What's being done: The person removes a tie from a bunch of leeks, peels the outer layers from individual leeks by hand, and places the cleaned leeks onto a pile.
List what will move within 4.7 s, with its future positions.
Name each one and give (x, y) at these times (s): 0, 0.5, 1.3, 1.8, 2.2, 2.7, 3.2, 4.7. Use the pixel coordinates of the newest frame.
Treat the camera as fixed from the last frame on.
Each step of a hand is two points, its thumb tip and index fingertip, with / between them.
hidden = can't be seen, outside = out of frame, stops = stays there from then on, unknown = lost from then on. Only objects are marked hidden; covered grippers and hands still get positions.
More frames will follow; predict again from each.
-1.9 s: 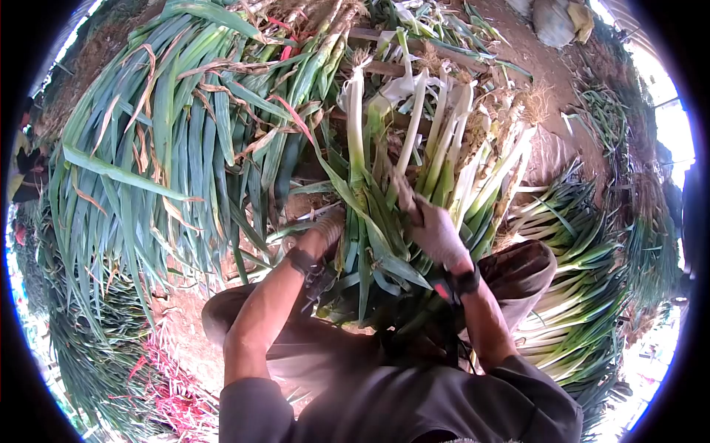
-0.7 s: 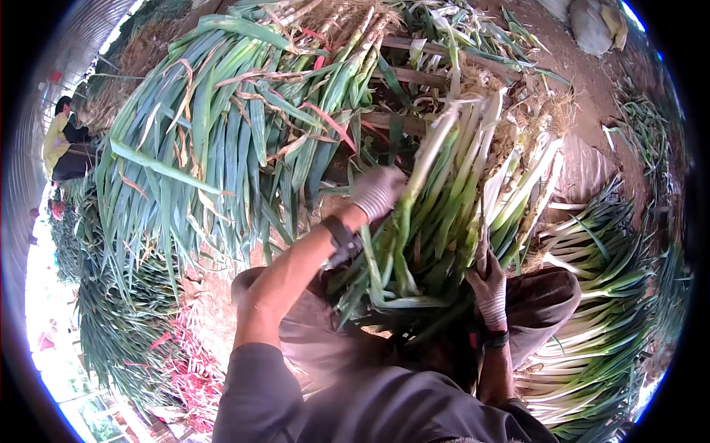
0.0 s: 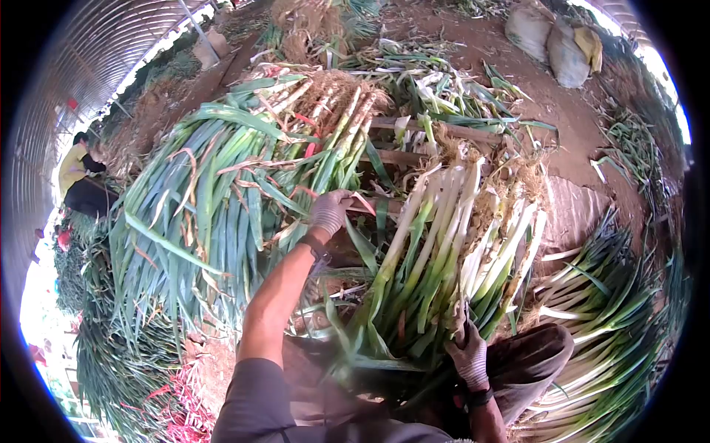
air nozzle with hose: (460, 316) (461, 318) (436, 326) (435, 330) (443, 350) (421, 320) (439, 292) hidden
red plastic tie: (362, 203) (302, 162) (213, 327) hidden hidden hidden hidden hidden
thick white-stemmed leek: (396, 246) (396, 246) (396, 246) (396, 246) (396, 246) (396, 246) (394, 259) (468, 225)
left hand: (352, 199)/(350, 198) (228, 123)/(238, 100) (217, 386)/(224, 383) (113, 395)/(100, 399) (324, 338)/(327, 329) (388, 289)/(367, 274) (396, 300)/(384, 283) (386, 280)/(389, 276)
right hand: (448, 342)/(463, 319) (447, 344)/(459, 329) (427, 362)/(439, 347) (425, 366)/(439, 345) (432, 384)/(444, 369) (421, 353)/(431, 344) (431, 324)/(440, 317) (430, 266)/(432, 258)

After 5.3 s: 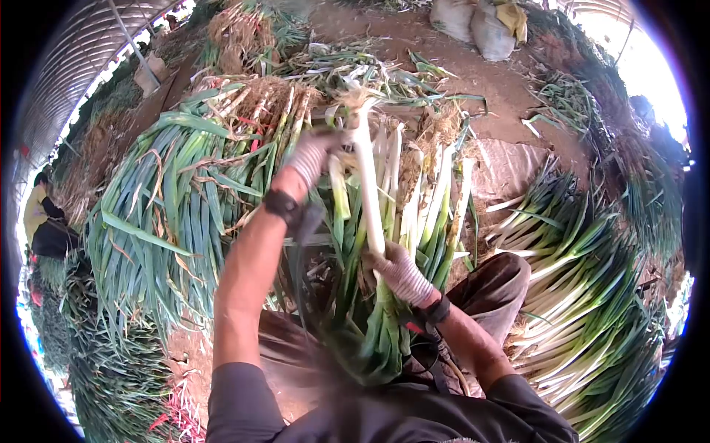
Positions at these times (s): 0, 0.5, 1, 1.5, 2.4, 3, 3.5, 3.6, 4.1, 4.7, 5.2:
thick white-stemmed leek: (374, 221) (394, 202) (373, 222) (384, 194) (617, 168) (582, 394) hidden hidden hidden hidden hidden
bunch of three leeks: hidden hidden hidden hidden (392, 242) (369, 225) (349, 230) (343, 228) (330, 222) (315, 233) (288, 229)
left hand: (348, 135)/(348, 133) (338, 129)/(316, 97) (385, 118)/(376, 126) (367, 182)/(355, 160) (394, 100)/(411, 53) (358, 246)/(348, 238) (344, 236)/(348, 229) (340, 236)/(346, 228) (337, 237)/(333, 225) (331, 246)/(327, 229) (314, 241)/(304, 228)
right hand: (361, 260)/(362, 257) (385, 240)/(385, 239) (364, 266)/(366, 262) (382, 246)/(383, 246) (634, 231)/(643, 220) (567, 381)/(567, 390) (454, 246)/(455, 242) (405, 234)/(412, 232) (348, 223)/(361, 220) (331, 227)/(331, 232) (343, 223)/(358, 223)

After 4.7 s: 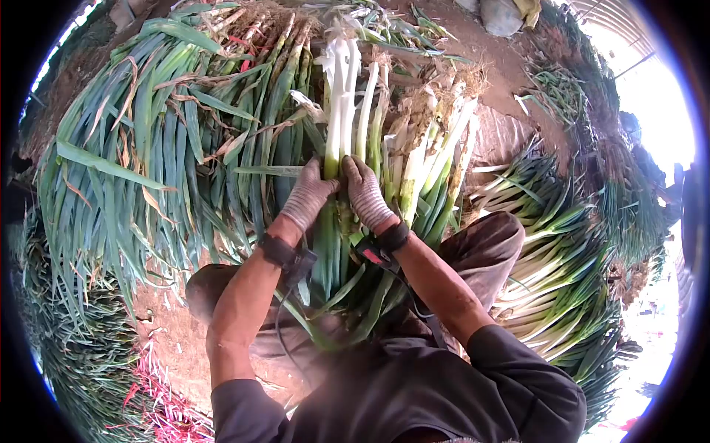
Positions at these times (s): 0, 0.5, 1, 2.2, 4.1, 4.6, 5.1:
bunch of three leeks: (337, 161) (306, 152) (334, 146) (402, 167) (449, 179) (453, 186) (425, 181)
handful of leek peelings: hidden hidden hidden hidden (363, 131) (358, 82) outside
left hand: (343, 180)/(337, 160) (323, 172)/(310, 156) (340, 177)/(327, 161) outside (385, 155)/(382, 130) (355, 95)/(340, 80) (304, 16)/outside
right hand: (345, 159)/(339, 165) (345, 158)/(360, 160) (344, 141)/(347, 140) (385, 221)/(385, 215) (423, 205)/(414, 197) (410, 211)/(403, 205) (393, 210)/(395, 199)

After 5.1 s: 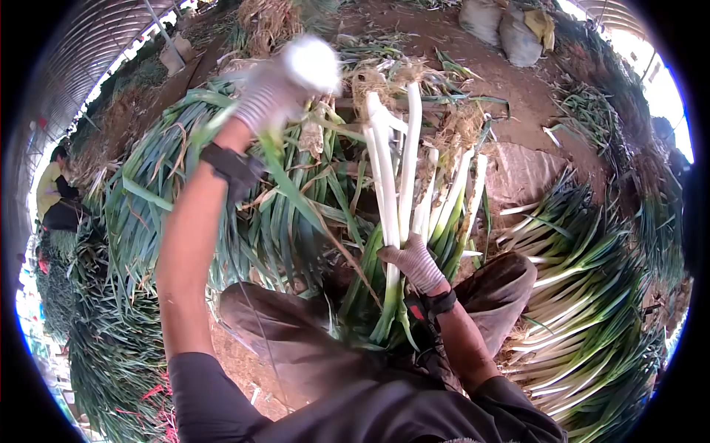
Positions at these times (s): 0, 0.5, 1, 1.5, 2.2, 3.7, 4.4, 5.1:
bunch of three leeks: (396, 227) (373, 230) (454, 203) (454, 206) (439, 218) (424, 226) (365, 114) (649, 212)
handful of leek peelings: (305, 69) (356, 121) (292, 191) (401, 13) hidden hidden hidden hidden
left hand: (293, 102)/(295, 68) (345, 116)/(339, 109) (306, 195)/(304, 185) (423, 70)/(410, 24) (394, 83)/(401, 92) (262, 80)/(260, 86) (409, 70)/(396, 63) (591, 167)/(605, 105)
right hand: (379, 253)/(387, 244) (359, 261)/(368, 242) (430, 222)/(428, 222) (424, 231)/(423, 227) (415, 242)/(414, 237) (400, 252)/(402, 244) (488, 203)/(565, 125) unknown

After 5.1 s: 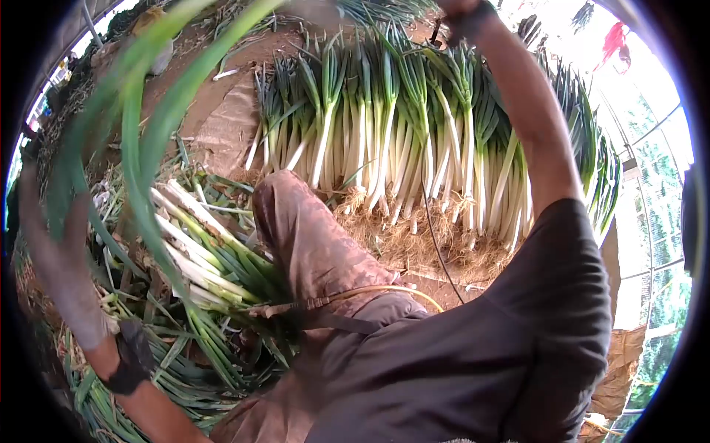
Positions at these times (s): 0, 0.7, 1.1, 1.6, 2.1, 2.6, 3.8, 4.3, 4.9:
bunch of three leeks: (205, 39) (412, 135) (411, 133) (411, 133) (411, 133) (411, 133) hidden hidden hidden
single peeled leek: (468, 127) (468, 127) (470, 126) (478, 98) (237, 185) (210, 212) hidden hidden hidden
leek with loose papery skin: hidden hidden hidden hidden hidden hidden (208, 309) (192, 320) (171, 333)
left hand: (75, 191)/(41, 162) (177, 318)/(156, 301) (124, 299)/(109, 281) (203, 223)/(195, 211) (183, 179)/(184, 178) (167, 212)/(158, 197) (203, 329)/(194, 332) (182, 307)/(167, 304) (139, 305)/(141, 304)
right hand: outside (396, 161)/(408, 164) (461, 150)/(473, 152) (458, 133)/(460, 139) (304, 213)/(299, 218) (308, 238)/(288, 221) (222, 280)/(221, 278) (189, 299)/(191, 288) (200, 323)/(197, 311)

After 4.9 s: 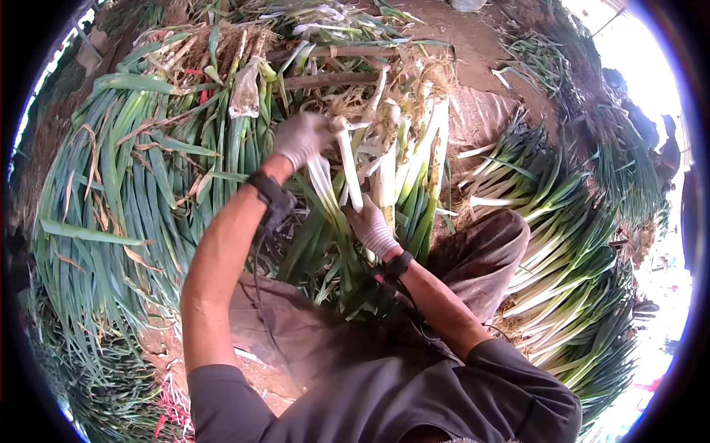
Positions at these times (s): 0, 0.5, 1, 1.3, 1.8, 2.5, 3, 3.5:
small bunch of leeks: (354, 188) (399, 190) (416, 201) (441, 188) (435, 160) (436, 183) (437, 181) (427, 185)
leek with loose papery skin: (324, 188) (283, 114) (293, 121) (293, 121) hidden hidden hidden hidden
slender leek: (369, 111) (369, 111) (373, 133) (356, 111) hidden hidden hidden hidden
left hand: (323, 126)/(324, 127) (341, 152)/(337, 147) (351, 170)/(341, 162) (342, 172)/(330, 157) (367, 225)/(362, 211) (408, 132)/(416, 114) (408, 77)/(397, 61) (402, 76)/(392, 55)
right hand: (344, 211)/(351, 198) (383, 199)/(388, 191) (395, 207)/(393, 201) (420, 185)/(414, 191) (434, 143)/(415, 146) (451, 188)/(411, 201) (444, 184)/(410, 193) (421, 175)/(408, 178)

